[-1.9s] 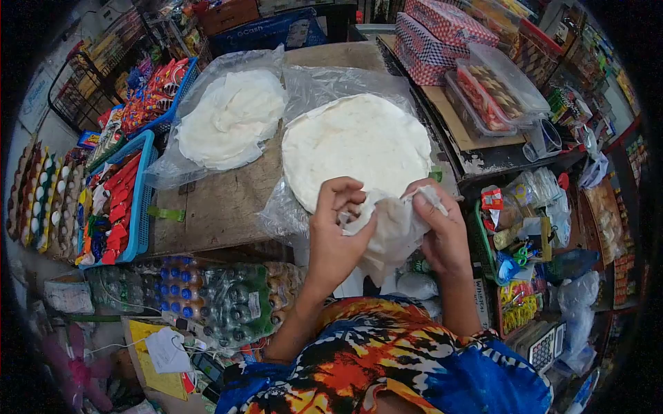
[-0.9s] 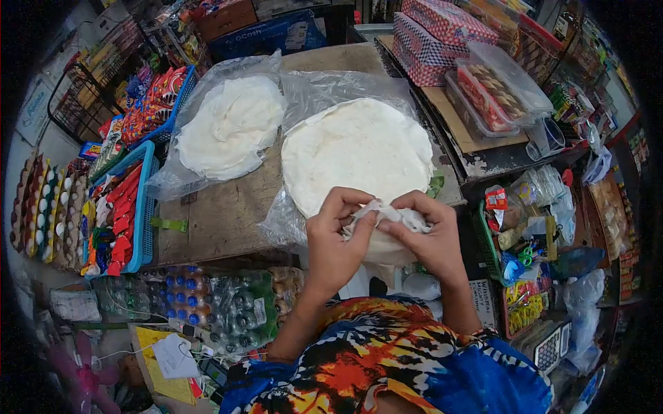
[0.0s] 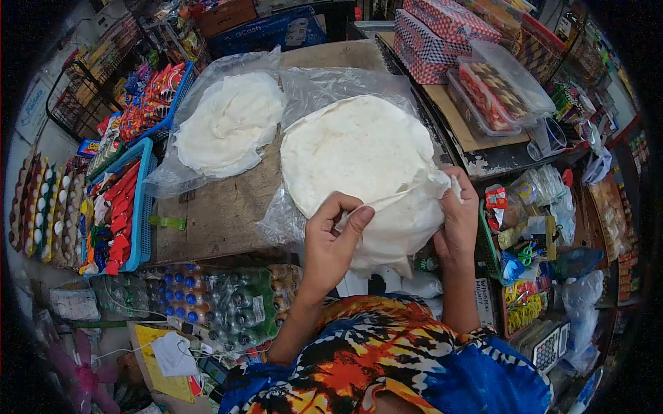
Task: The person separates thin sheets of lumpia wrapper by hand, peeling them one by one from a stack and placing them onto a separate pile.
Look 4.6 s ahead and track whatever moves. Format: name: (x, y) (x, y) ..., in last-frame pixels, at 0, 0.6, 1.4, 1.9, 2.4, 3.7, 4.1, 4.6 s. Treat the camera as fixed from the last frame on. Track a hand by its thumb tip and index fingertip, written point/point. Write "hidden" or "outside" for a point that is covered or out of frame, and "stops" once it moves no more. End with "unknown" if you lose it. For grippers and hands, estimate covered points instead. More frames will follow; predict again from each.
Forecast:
thin white lumpia wrapper: (399, 223) (398, 229) (393, 221) (407, 234) (420, 251) (380, 246) (405, 241) (398, 236)
left hand: (369, 210)/(364, 211) (396, 220)/(384, 216) (343, 208)/(342, 215) (363, 219)/(369, 208) (422, 230)/(407, 215) (337, 210)/(352, 207) (401, 241)/(380, 219) (364, 211)/(361, 217)
right hand: (441, 178)/(438, 174) (422, 202)/(417, 197) (458, 174)/(454, 166) (452, 209)/(448, 203) (451, 210)/(430, 203) (399, 243)/(399, 231) (429, 212)/(427, 208) (428, 204)/(429, 204)

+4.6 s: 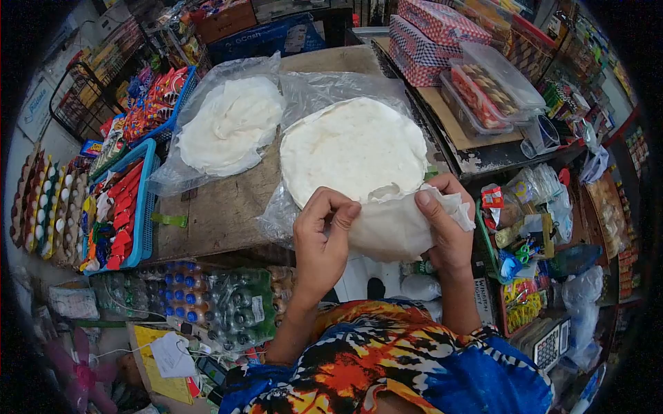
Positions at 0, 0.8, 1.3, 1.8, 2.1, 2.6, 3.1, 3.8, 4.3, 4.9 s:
thin white lumpia wrapper: (392, 226) (395, 223) (396, 225) (387, 225) (379, 227) (349, 227) (331, 229) (301, 221) (233, 98) (227, 130)
torn lumpia wrapper piece: hidden hidden (471, 201) (476, 199) (478, 201) (471, 214) (436, 227) (458, 206) (458, 204) (236, 126)
left hand: (358, 202)/(356, 208) (381, 216)/(377, 209) (362, 212)/(360, 209) (344, 214)/(345, 208) (335, 215)/(337, 209) (290, 206)/(290, 207) (257, 202)/(263, 201) (216, 201)/(224, 193) (194, 38)/(200, 37) (211, 93)/(213, 91)
right hand: (419, 194)/(420, 194) (429, 186)/(429, 188) (473, 170)/(471, 171) (485, 163)/(483, 168) (493, 166)/(491, 168) (486, 169)/(486, 170) (414, 230)/(418, 222) (473, 185)/(477, 193) (466, 193)/(471, 196) (211, 105)/(219, 104)

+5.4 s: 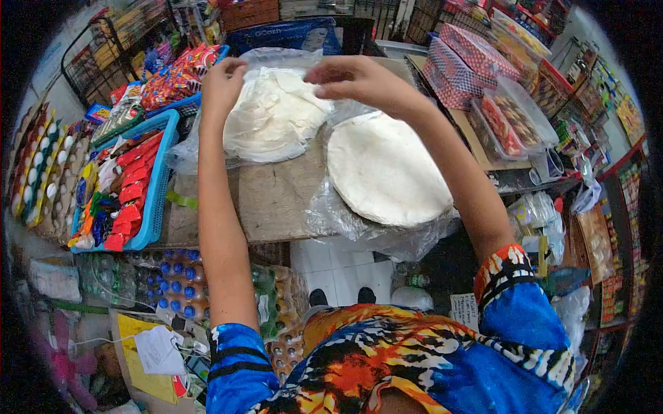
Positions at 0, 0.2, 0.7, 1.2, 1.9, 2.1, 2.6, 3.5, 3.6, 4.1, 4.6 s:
thin white lumpia wrapper: (385, 169) (385, 169) (405, 157) (409, 180) (422, 150) (409, 148) (388, 130) (369, 120) (370, 121) (330, 111) (197, 116)
left hand: (243, 65)/(242, 63) (342, 117)/(342, 112) (394, 200)/(401, 191) (411, 170)/(416, 154) (415, 148)/(423, 137) (411, 121)/(409, 114) (391, 92)/(387, 91) (351, 100)/(351, 94) (348, 99)/(345, 92) (320, 95)/(316, 89) (197, 78)/(185, 77)
right hand: (317, 94)/(308, 81) (406, 160)/(397, 143) (454, 217)/(454, 206) (447, 184)/(447, 176) (452, 141)/(440, 122) (455, 152)/(447, 137) (416, 95)/(411, 64) (391, 108)/(380, 87) (400, 103)/(388, 80) (406, 95)/(409, 92) (406, 111)/(409, 106)

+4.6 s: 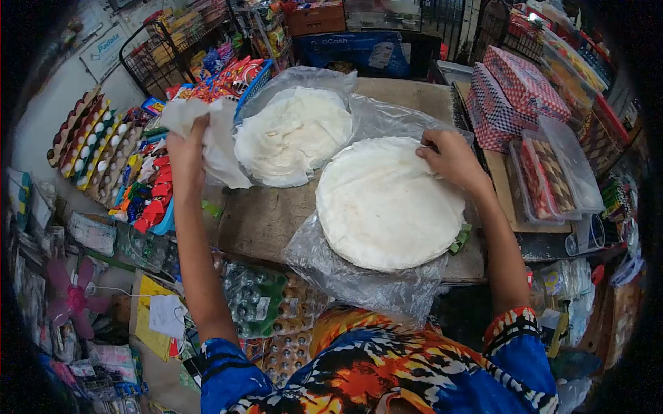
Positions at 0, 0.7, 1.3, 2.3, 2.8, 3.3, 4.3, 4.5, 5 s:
thin white lumpia wrapper: (212, 140) (296, 126) (292, 134) stops
thin white lumpia wrapper: (390, 203) (390, 203) (390, 203) (404, 191) (399, 197) (405, 194) (396, 200) (393, 190) (373, 206)
left hand: (204, 113)/(199, 107) (253, 120)/(247, 108) (423, 166)/(435, 149) (373, 188)/(386, 183) (382, 248)/(402, 237) (354, 198)/(365, 191) (365, 157)/(350, 158) (360, 156)/(353, 149) (346, 132)/(344, 131)
right hand: (421, 151)/(427, 145) (424, 157)/(436, 156) (440, 149)/(434, 153) (429, 152)/(432, 145) (412, 153)/(408, 143) (389, 142)/(395, 136) (347, 183)/(357, 174) (337, 201)/(335, 196) (375, 232)/(371, 216)

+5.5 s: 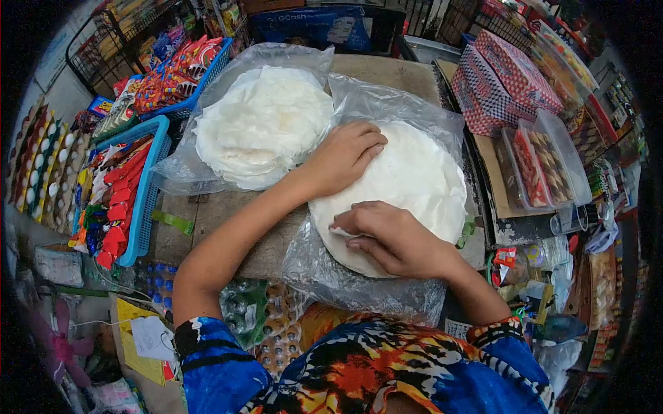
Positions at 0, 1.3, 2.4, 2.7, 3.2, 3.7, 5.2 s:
thin white lumpia wrapper: (392, 197) (428, 214) (417, 225) (416, 222) (413, 216) (425, 218) (557, 247)
left hand: (378, 149)/(382, 140) (410, 243)/(408, 230) (408, 234)/(422, 230) (411, 229)/(425, 227) (409, 232)/(423, 229) (372, 227)/(385, 224) (404, 229)/(424, 187)
right hand: (356, 246)/(345, 231) (454, 252)/(439, 221) (448, 232)/(441, 211) (444, 229)/(441, 214) (442, 226)/(439, 211) (444, 229)/(443, 214) (599, 258)/(597, 247)

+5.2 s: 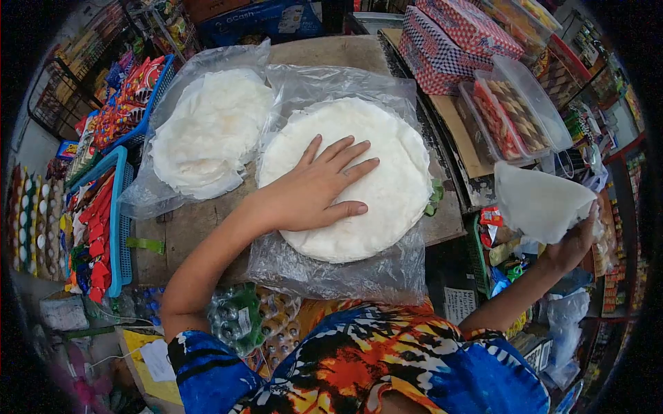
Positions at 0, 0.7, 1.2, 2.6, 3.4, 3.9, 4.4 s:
thin white lumpia wrapper: (541, 201) (329, 146) (236, 133) (213, 130) stops
thin white lumpia wrapper: (352, 184) (352, 184) (352, 184) (345, 165) (362, 190) (368, 234) (279, 258)
left hand: (359, 208)/(374, 160) (318, 121)/(322, 94) (201, 90)/(199, 93) (311, 116)/(313, 121) (364, 219)/(378, 166) (323, 238)/(361, 228) (273, 253)/(296, 245)
right hand: (592, 206)/(588, 194) (341, 78)/(353, 50) (373, 72)/(374, 56) (354, 128)/(337, 115) (395, 214)/(399, 201) (419, 186)/(411, 186) (430, 200)/(416, 199)

